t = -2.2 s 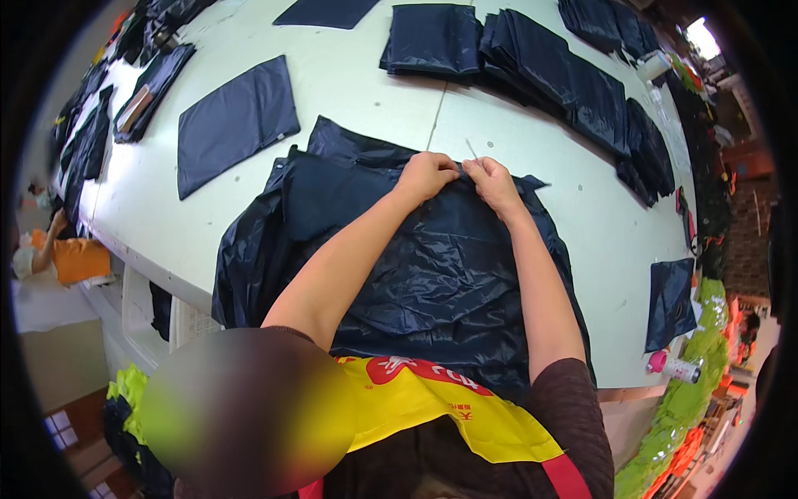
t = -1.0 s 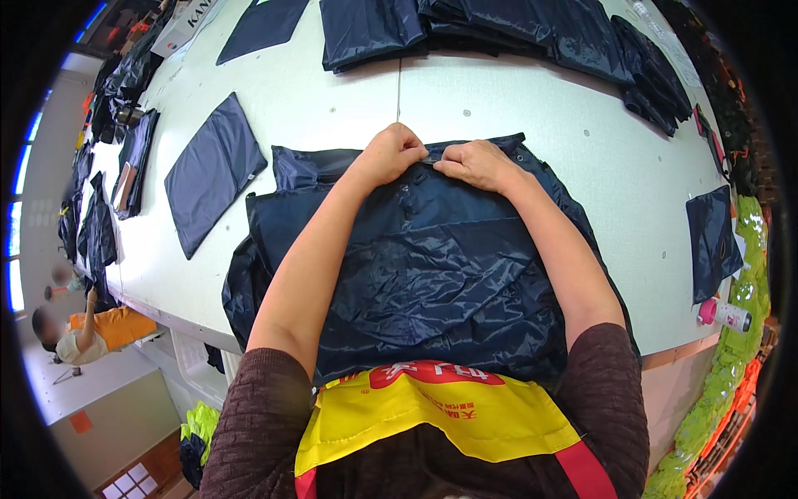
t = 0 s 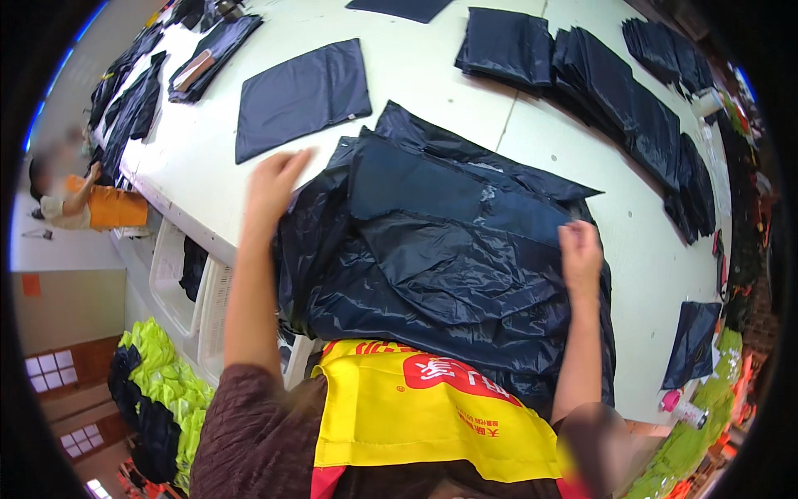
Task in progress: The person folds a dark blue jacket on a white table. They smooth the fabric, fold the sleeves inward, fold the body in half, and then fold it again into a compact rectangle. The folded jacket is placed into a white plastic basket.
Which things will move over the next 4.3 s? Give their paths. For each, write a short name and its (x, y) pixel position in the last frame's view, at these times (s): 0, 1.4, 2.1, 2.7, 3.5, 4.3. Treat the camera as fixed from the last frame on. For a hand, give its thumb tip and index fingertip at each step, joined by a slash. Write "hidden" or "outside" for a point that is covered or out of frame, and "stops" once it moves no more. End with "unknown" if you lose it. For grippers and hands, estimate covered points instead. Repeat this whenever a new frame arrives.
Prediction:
dark blue jacket: (449, 262) (485, 268) (458, 272) (450, 268) (451, 274) (448, 276)
pink thread snips: (575, 220) (628, 307) stops
left hand: (309, 153)/(301, 164) (488, 270)/(503, 259) (397, 262)/(391, 241) (429, 250)/(449, 235) (438, 300)/(456, 253) (448, 271)/(458, 262)
right hand: (564, 228)/(572, 225) (573, 260)/(592, 267) (495, 244)/(496, 222) (483, 237)/(492, 208) (480, 318)/(482, 293) (466, 280)/(467, 246)

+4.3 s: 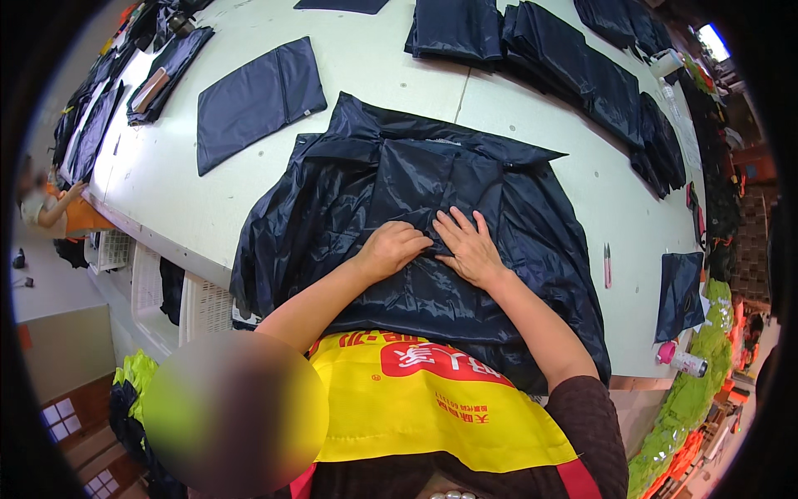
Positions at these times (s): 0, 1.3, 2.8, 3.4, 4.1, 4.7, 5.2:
dark blue jacket: (421, 256) (417, 242) (423, 239) (422, 236) (416, 229) (407, 222) (435, 224)
left hand: (421, 251)/(430, 240) (430, 222)/(430, 210) (435, 172)/(431, 158) (439, 150)/(440, 149) (446, 149)/(439, 136) (450, 156)/(443, 138) (456, 137)/(443, 132)
right hand: (440, 258)/(437, 224) (448, 223)/(448, 211) (446, 180)/(448, 167) (452, 149)/(457, 147) (468, 135)/(468, 128) (403, 104)/(398, 106) (509, 138)/(513, 137)

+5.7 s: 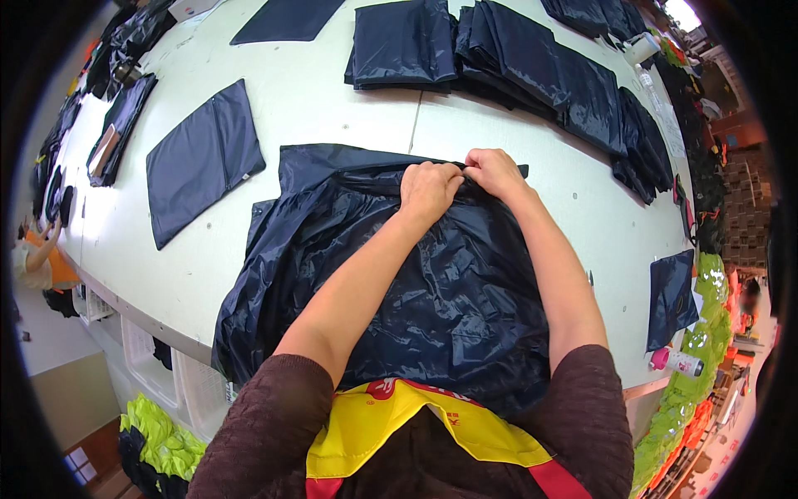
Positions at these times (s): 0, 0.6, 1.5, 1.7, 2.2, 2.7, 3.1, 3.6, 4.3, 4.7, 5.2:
dark blue jacket: (401, 274) (406, 275) (389, 272) (380, 277) (386, 287) (387, 291) (411, 292) (420, 356) (385, 328) (377, 244) (356, 256)
pink thread snips: (591, 281) (591, 281) (591, 281) (591, 281) (599, 283) (607, 280) hidden hidden hidden (441, 373) (341, 361)
left hand: (459, 177)/(454, 174) (456, 190)/(460, 175) (395, 158)/(397, 166) (319, 155)/(311, 160) (287, 238)/(266, 235) (288, 237)/(270, 226) (269, 328)/(244, 290) (264, 389)/(258, 356) (57, 170)/(72, 128) (219, 304)/(212, 293) (294, 292)/(287, 264)
right hand: (468, 169)/(470, 168) (489, 183)/(485, 168) (508, 174)/(511, 173) (488, 167)/(492, 163) (597, 281)/(602, 281) (617, 273)/(608, 271) (534, 276)/(555, 256) (549, 351)/(550, 331) (709, 214)/(715, 196) (448, 366)/(451, 356) (357, 329)/(358, 323)

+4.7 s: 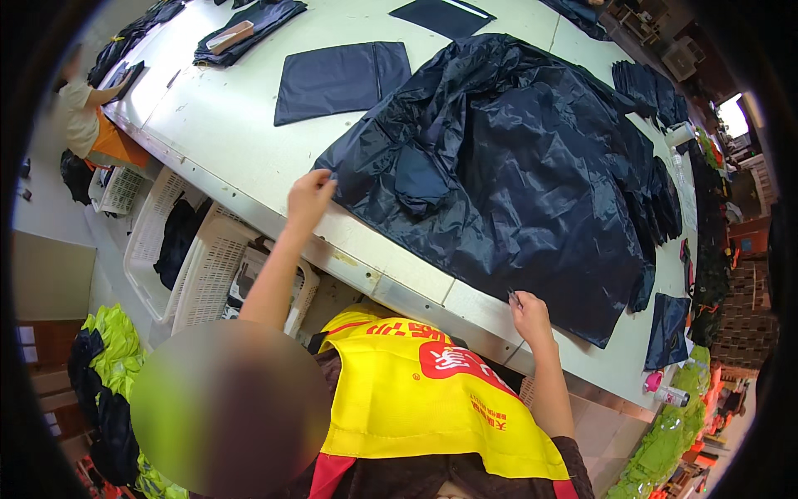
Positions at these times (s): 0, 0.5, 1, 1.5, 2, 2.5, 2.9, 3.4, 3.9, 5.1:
dark blue jacket: (505, 175) (496, 172) (475, 180) (477, 193) (497, 197) (508, 180) (534, 186) (518, 199) (512, 196) (508, 189)
pink thread snips: (515, 298) (493, 211) (459, 192) (444, 269) (484, 246) (473, 250) (482, 259) (524, 227) (485, 229) (506, 224)
left hand: (332, 184)/(328, 174) (430, 187)/(427, 168) (408, 236)/(413, 198) (404, 204)/(415, 213) (410, 214)/(427, 221) (444, 256)/(444, 244) (446, 256)/(452, 247) (446, 225)/(456, 223) (445, 222)/(455, 223) (475, 241)/(469, 229)
right hand: (513, 303)/(516, 296) (489, 216)/(488, 215) (447, 209)/(450, 214) (430, 278)/(435, 247) (458, 248)/(468, 236) (460, 252)/(466, 251) (471, 260)/(474, 254) (515, 239)/(511, 223) (484, 245)/(484, 222) (497, 218)/(509, 215)

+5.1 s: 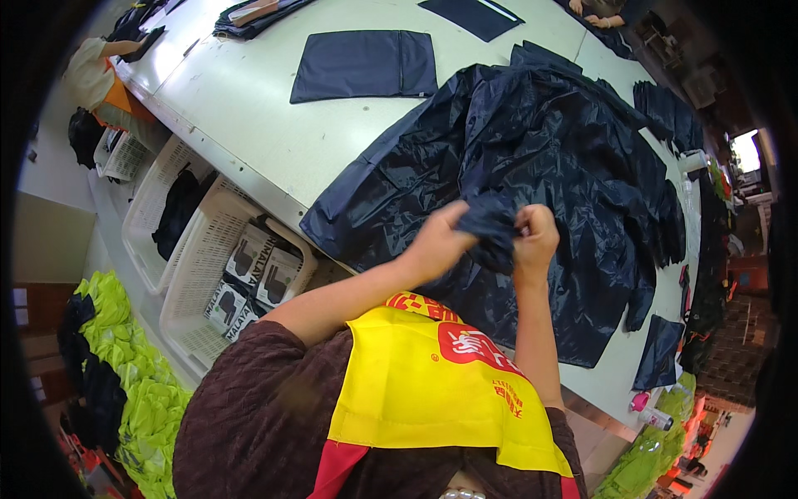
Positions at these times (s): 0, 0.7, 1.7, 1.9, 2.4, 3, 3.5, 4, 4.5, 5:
dark blue jacket: (524, 193) (513, 205) (527, 193) (536, 196) (510, 202) (443, 199) (442, 198) (470, 198) (513, 220) (548, 236)
pink thread snips: (520, 228) hidden (488, 262) (480, 260) (463, 256) (506, 260) (510, 272) (548, 295) (586, 319) (621, 343)
left hand: (485, 242)/(480, 229) (432, 205)/(438, 195) (444, 253)/(456, 225) (423, 207)/(424, 213) (390, 146)/(374, 146) (308, 132)/(294, 137) (331, 147)/(329, 125) (371, 157)/(375, 145) (479, 265)/(489, 249) (592, 288)/(588, 262)
right hand: (508, 221)/(521, 220) (497, 274)/(500, 278) (461, 255)/(475, 236) (508, 260)/(518, 249) (445, 266)/(460, 237) (499, 259)/(517, 254) (505, 276)/(511, 281) (395, 231)/(400, 232) (609, 343)/(606, 345) (610, 334)/(610, 334)

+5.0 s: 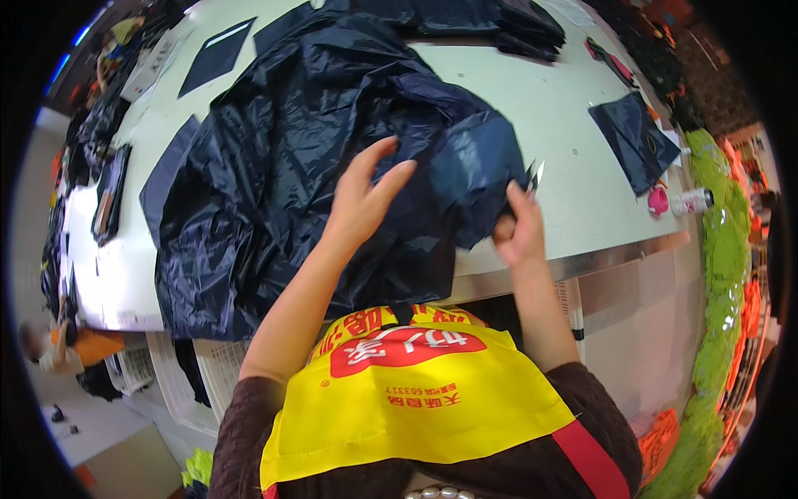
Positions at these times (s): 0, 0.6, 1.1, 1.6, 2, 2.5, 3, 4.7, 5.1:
dark blue jacket: (324, 175) (265, 211) (253, 215) (259, 215) (254, 223) (264, 219) (271, 208) (296, 193) (283, 172)
pink thread snips: (532, 180) (417, 224) (367, 218) (362, 253) (398, 229) (374, 238) (396, 195) (446, 200) (459, 187)
left hand: (407, 169)/(394, 147) (353, 239)/(364, 224) (322, 231)/(337, 239) (328, 230)/(340, 239) (324, 224)/(338, 235) (340, 233)/(353, 245) (349, 274)/(356, 259) (303, 185)/(304, 178) (328, 191)/(337, 187)
right hand: (506, 183)/(509, 183) (386, 235)/(388, 204) (342, 237)/(337, 208) (365, 236)/(351, 234) (382, 251)/(392, 228) (377, 254)/(386, 232) (386, 208)/(388, 211) (435, 211)/(427, 205) (437, 182)/(427, 179)

